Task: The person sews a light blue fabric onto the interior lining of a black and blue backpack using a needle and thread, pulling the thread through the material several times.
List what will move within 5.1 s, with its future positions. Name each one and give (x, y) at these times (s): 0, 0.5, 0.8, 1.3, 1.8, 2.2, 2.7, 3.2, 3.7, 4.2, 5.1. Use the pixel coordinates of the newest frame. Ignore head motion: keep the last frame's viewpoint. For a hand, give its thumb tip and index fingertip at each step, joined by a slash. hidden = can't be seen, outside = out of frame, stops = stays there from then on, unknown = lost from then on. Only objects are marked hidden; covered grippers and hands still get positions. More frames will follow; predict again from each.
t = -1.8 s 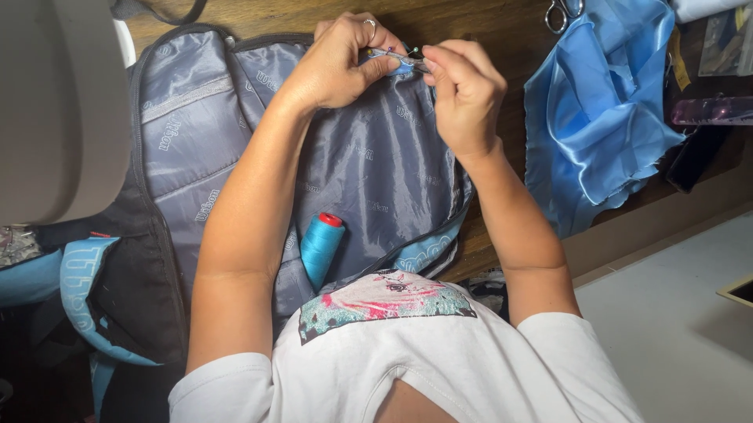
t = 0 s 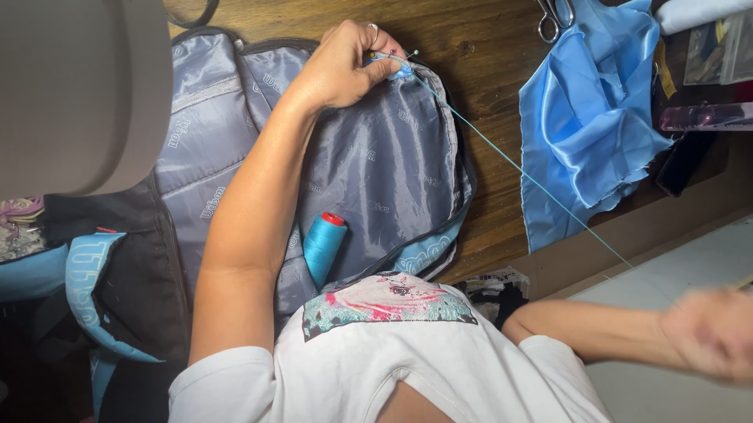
sewing needle with turquoise thread: hidden (411, 70) (409, 70) (408, 71) (409, 70) (405, 71) (396, 67) hidden hidden hidden (391, 50)
black and blue backpack with gray lining: (252, 194) (255, 200) (256, 199) (257, 199) (258, 199) (256, 199) (258, 198) (259, 193) (252, 193) (251, 214) (256, 213)
right hand: outside/(727, 349) (429, 77)/(420, 77) (426, 73)/(418, 76) (424, 72)/(417, 72) (427, 74)/(418, 75) (417, 74)/(414, 74) (408, 77)/(414, 58) (417, 60)/(420, 55) unknown

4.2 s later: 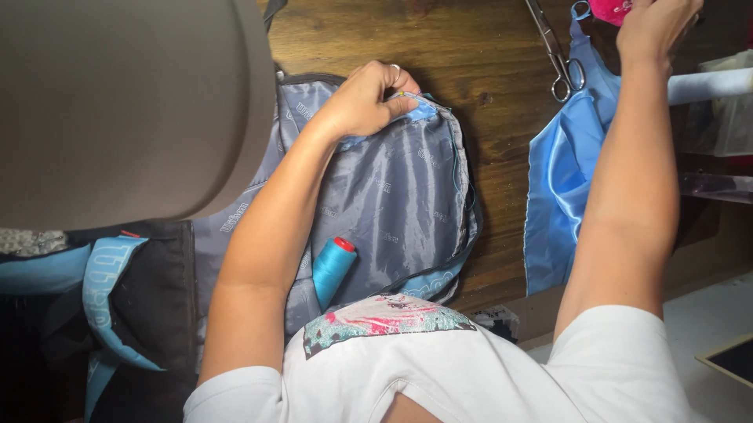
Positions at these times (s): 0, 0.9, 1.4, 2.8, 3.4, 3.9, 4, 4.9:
sewing needle with turquoise thread: hidden (417, 91) hidden hidden hidden hidden hidden (434, 91)
black and blue backpack with gray lining: (268, 229) (272, 229) (284, 225) (289, 227) (288, 219) stops
light blue fabric strip: (416, 113) (415, 104) (413, 104) (422, 104) (418, 98) stops
left hand: (408, 106)/(410, 101) (409, 100)/(411, 97) (406, 98)/(410, 94) (403, 95)/(413, 92) (406, 89)/(416, 88) (416, 97)/(415, 88) stops

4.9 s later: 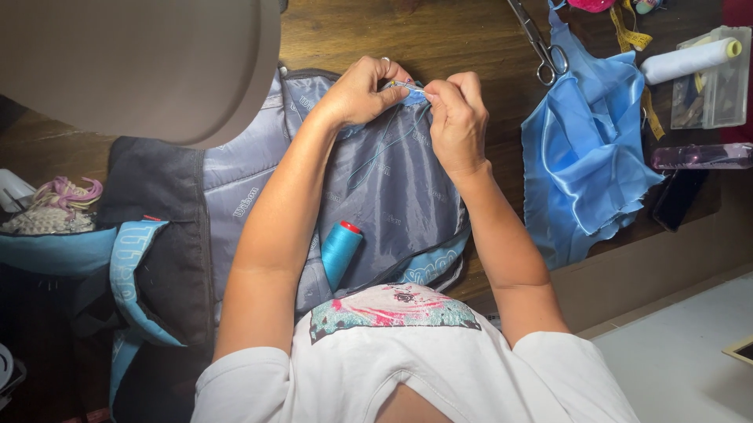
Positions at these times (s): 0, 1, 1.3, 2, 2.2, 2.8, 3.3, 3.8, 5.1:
right hand: (435, 93)/(428, 91) (435, 94)/(427, 92) (434, 93)/(428, 91) (442, 92)/(431, 91) (435, 90)/(427, 89) (425, 90)/(419, 89) (423, 89)/(423, 81) (411, 103)/(419, 82) (530, 357)/(533, 354)

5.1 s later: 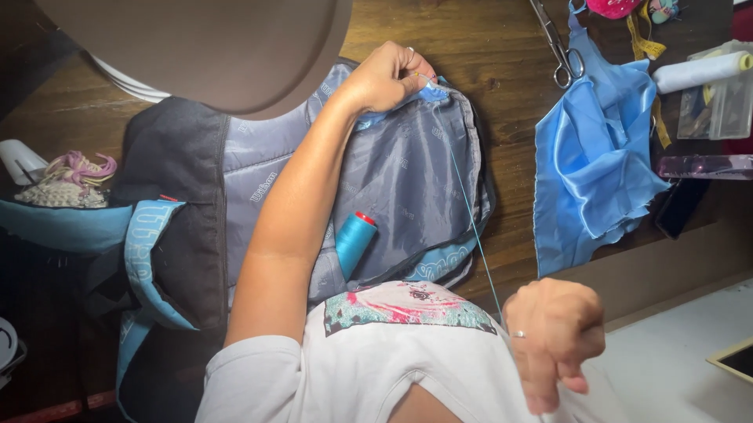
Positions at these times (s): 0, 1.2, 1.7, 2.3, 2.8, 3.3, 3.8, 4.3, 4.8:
light blue fabric strip: (424, 95) (424, 94) (424, 93) (419, 97) (414, 100) (382, 115) (406, 100) stops
left hand: (419, 83)/(430, 80) (414, 87)/(420, 82) (415, 86)/(422, 81) (418, 86)/(422, 83) (419, 88)/(421, 83) (411, 94)/(420, 85) (417, 86)/(422, 81) (420, 89)/(422, 81) (414, 90)/(410, 85)
right hand: (554, 365)/(556, 362) (447, 85)/(442, 82) (438, 88)/(439, 81) (433, 89)/(435, 75) (427, 79)/(432, 81) (411, 82)/(411, 80) (482, 322)/(482, 326) (487, 188)/(493, 161) (437, 82)/(436, 82)

